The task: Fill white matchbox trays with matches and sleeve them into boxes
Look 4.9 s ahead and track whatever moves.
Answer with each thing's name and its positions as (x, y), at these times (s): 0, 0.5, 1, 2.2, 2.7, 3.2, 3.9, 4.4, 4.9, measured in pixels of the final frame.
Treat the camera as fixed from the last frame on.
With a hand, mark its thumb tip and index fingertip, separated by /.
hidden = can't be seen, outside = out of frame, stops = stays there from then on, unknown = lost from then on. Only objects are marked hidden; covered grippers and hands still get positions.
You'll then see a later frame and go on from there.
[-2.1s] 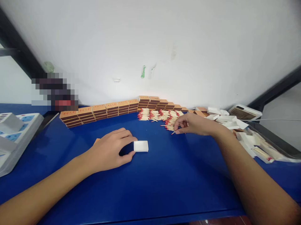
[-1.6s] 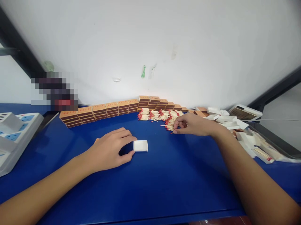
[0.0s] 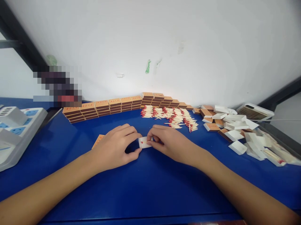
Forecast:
red-tipped match: (146, 142) (146, 148) (145, 147) (145, 147) (145, 148) hidden hidden hidden hidden
red-tipped match: hidden hidden (176, 130) (178, 128) (175, 129) (147, 144) hidden hidden hidden
red-tipped match: hidden hidden hidden hidden hidden hidden hidden (176, 129) (156, 135)
right hand: (150, 142)/(150, 143) (176, 126)/(177, 128) (179, 132)/(182, 133) (181, 129)/(181, 129) (176, 130)/(179, 132) (151, 142)/(151, 144) (155, 139)/(155, 142) (175, 130)/(177, 129) (158, 135)/(159, 137)

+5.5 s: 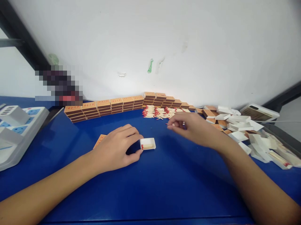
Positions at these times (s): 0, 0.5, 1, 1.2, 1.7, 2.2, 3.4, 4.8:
red-tipped match: hidden hidden hidden hidden (177, 127) (177, 127) (154, 141) hidden
right hand: (170, 128)/(170, 130) (177, 127)/(179, 129) (173, 128)/(176, 129) (173, 128)/(176, 128) (174, 128)/(174, 127) (174, 128)/(176, 128) (154, 140)/(157, 142) (174, 126)/(175, 128)

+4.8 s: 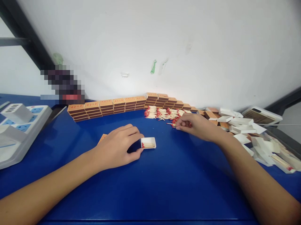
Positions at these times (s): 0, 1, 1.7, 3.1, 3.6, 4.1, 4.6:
red-tipped match: (177, 128) (151, 143) hidden hidden hidden hidden hidden
red-tipped match: hidden hidden (177, 127) (172, 132) (172, 128) (171, 129) (150, 144)
right hand: (176, 127)/(177, 129) (153, 143)/(152, 145) (178, 127)/(180, 129) (173, 129)/(177, 131) (173, 128)/(176, 131) (171, 127)/(173, 130) (151, 142)/(151, 144)

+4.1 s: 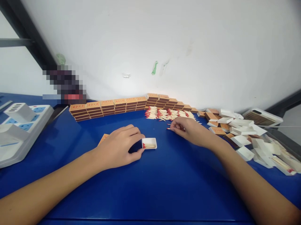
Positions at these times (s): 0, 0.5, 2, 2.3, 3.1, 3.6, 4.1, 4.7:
red-tipped match: (171, 129) (150, 144) hidden hidden hidden hidden hidden hidden
red-tipped match: hidden hidden (174, 130) (174, 131) (173, 130) (150, 144) hidden hidden
right hand: (172, 128)/(174, 131) (152, 143)/(152, 145) (184, 126)/(186, 130) (176, 129)/(179, 134) (173, 129)/(176, 132) (153, 143)/(153, 145) (190, 133)/(193, 133) (181, 129)/(185, 132)

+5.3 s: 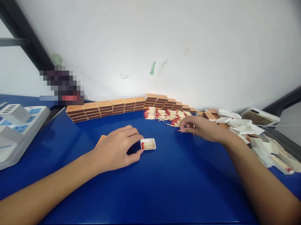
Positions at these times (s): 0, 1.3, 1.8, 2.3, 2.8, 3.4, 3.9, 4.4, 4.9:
red-tipped match: hidden (169, 124) (174, 127) (174, 126) (174, 127) (164, 132) (150, 144) hidden hidden
red-tipped match: hidden hidden hidden hidden hidden (167, 138) (158, 152) (160, 149) hidden
right hand: (178, 129)/(183, 132) (167, 122)/(170, 125) (172, 126)/(177, 130) (172, 126)/(175, 128) (171, 126)/(173, 128) (161, 132)/(162, 134) (149, 141)/(149, 143) (163, 147)/(166, 150) (177, 128)/(182, 130)

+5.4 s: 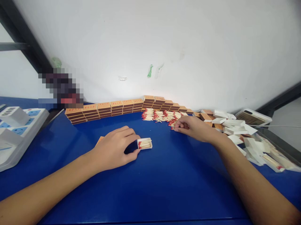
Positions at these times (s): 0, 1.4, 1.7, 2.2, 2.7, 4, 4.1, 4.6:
small bunch of red-tipped matches: (175, 129) (171, 130) (146, 145) (147, 146) (146, 146) hidden hidden hidden
right hand: (174, 129)/(178, 131) (169, 129)/(174, 132) (148, 143)/(149, 145) (154, 141)/(153, 143) (150, 145)/(147, 146) (174, 128)/(176, 131) stops

